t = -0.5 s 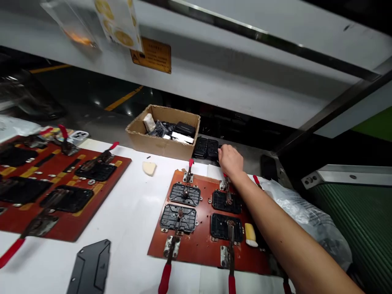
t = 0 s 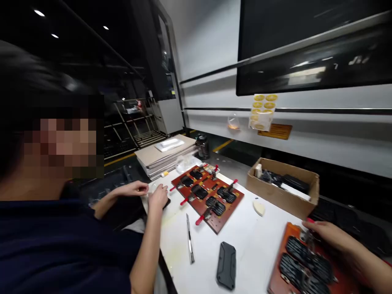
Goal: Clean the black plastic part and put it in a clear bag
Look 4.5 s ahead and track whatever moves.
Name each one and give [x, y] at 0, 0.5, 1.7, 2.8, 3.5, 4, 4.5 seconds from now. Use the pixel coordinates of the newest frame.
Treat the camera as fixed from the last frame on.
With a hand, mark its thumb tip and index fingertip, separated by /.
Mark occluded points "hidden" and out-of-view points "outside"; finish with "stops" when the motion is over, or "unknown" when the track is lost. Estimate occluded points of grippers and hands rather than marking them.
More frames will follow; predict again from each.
black plastic part: [309, 257] [309, 257] outside outside outside [277, 171] outside
red-handled toggle clamp: [309, 231] [317, 224] stops
left hand: [212, 239]/[216, 234] outside unknown
right hand: [292, 213]/[308, 232] [317, 241]/[326, 250] unknown

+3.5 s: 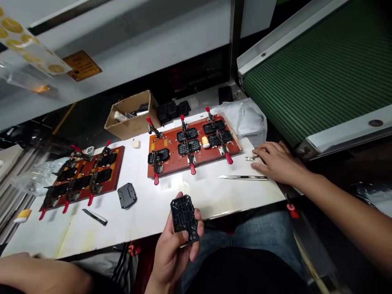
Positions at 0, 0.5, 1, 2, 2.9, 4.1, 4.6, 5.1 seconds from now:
black plastic part: [184, 218] [32, 118] [187, 194] [211, 223] [213, 230] [214, 223] [216, 225] [202, 199]
cream-handled craft knife: [244, 177] [222, 212] [221, 220] [220, 241] [233, 217] [224, 233] [243, 175] [240, 179]
left hand: [189, 229]/[180, 196] [28, 92]/outside [187, 205]/[175, 180] [211, 243]/[207, 206] [220, 248]/[209, 208] [219, 238]/[212, 207] [220, 239]/[211, 208] [199, 213]/[187, 185]
right hand: [255, 165]/[254, 154] [227, 212]/[218, 213] unknown

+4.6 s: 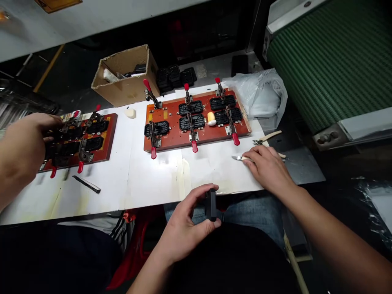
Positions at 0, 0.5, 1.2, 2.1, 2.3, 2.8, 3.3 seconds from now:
black plastic part: [211, 204] [193, 180] [197, 179] stops
cream-handled craft knife: [245, 158] [252, 162] stops
yellow and white cleaning sponge: [211, 119] [207, 120] [202, 176] [201, 174] [199, 169] [207, 187] [208, 173]
left hand: [218, 218]/[211, 188] [195, 191]/[185, 164] [204, 191]/[195, 167] stops
right hand: [245, 162]/[243, 158] [206, 121]/[211, 116] [203, 177]/[196, 168] [200, 170]/[196, 169] [204, 174]/[198, 173] [209, 185]/[200, 185] [206, 172]/[202, 172]

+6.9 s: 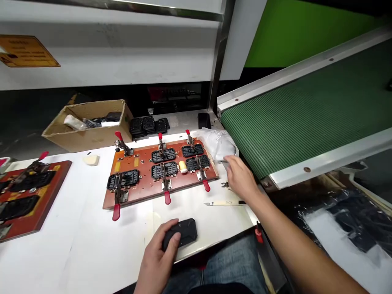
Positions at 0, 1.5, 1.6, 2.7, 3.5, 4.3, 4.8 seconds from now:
black plastic part: [181, 234] [180, 235] [182, 236] [189, 244] [187, 252] [181, 276] [180, 261]
small clear plastic bag: hidden [221, 160] [221, 165] [191, 247] [187, 250] [199, 288] [197, 280]
left hand: [177, 233]/[176, 222] [176, 238]/[179, 231] [177, 239]/[180, 230] [185, 247]/[187, 248] [184, 259]/[189, 261] [189, 264]/[188, 277] [189, 264]/[187, 272]
right hand: [230, 170]/[223, 161] [224, 159]/[220, 159] [226, 167]/[222, 167] [199, 261]/[204, 267] [195, 280]/[187, 273] [193, 249]/[192, 248] [196, 246]/[193, 245]

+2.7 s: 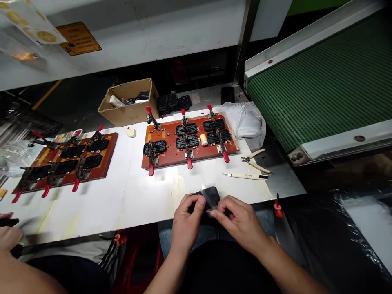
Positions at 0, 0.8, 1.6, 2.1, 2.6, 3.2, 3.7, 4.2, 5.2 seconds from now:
black plastic part: [207, 198] [205, 203] [200, 217] [199, 208] [199, 199] [197, 195] [191, 192] [198, 191] [204, 194]
small clear plastic bag: [208, 200] [205, 201] [214, 228] [213, 223] [214, 222] [200, 207] [201, 205] [201, 204] [204, 211]
left hand: [203, 199]/[205, 202] [203, 207]/[206, 210] [206, 211]/[205, 220] [207, 211]/[205, 217] [201, 206]/[205, 206] [198, 200]/[194, 208] [190, 198]/[192, 203] [196, 200]/[199, 202] [201, 203]/[205, 207]
right hand: [215, 210]/[219, 216] [211, 222]/[204, 216] [211, 201]/[210, 201] [213, 200]/[211, 199] [215, 200]/[209, 192] [198, 218]/[203, 207] [208, 197]/[203, 195] [207, 204]/[201, 203] [211, 207]/[208, 211]

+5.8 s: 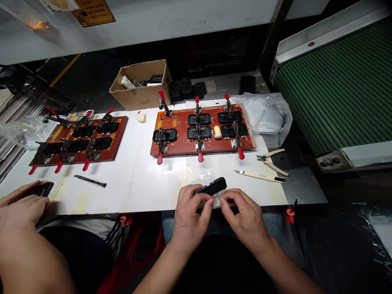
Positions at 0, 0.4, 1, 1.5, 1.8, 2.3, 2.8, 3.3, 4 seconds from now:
black plastic part: [211, 189] [210, 185] [198, 182] [204, 206] [198, 201] [189, 193] [191, 191] [226, 192] [238, 193]
small clear plastic bag: [216, 202] [219, 199] [220, 175] [213, 193] [213, 197] [199, 191] [204, 188] [223, 195] [232, 195]
left hand: [210, 200]/[213, 201] [208, 198]/[212, 199] [196, 192]/[189, 181] [198, 203]/[193, 205] [194, 197]/[190, 196] [180, 193]/[178, 190] [185, 195]/[181, 192] [212, 209]/[220, 195] [218, 202]/[208, 187]
right hand: [223, 199]/[222, 200] [224, 197]/[225, 194] [231, 183]/[232, 183] [222, 192]/[216, 192] [221, 196]/[221, 196] [213, 203]/[205, 199] [208, 209]/[200, 209] [221, 212]/[210, 208] [254, 189]/[246, 201]

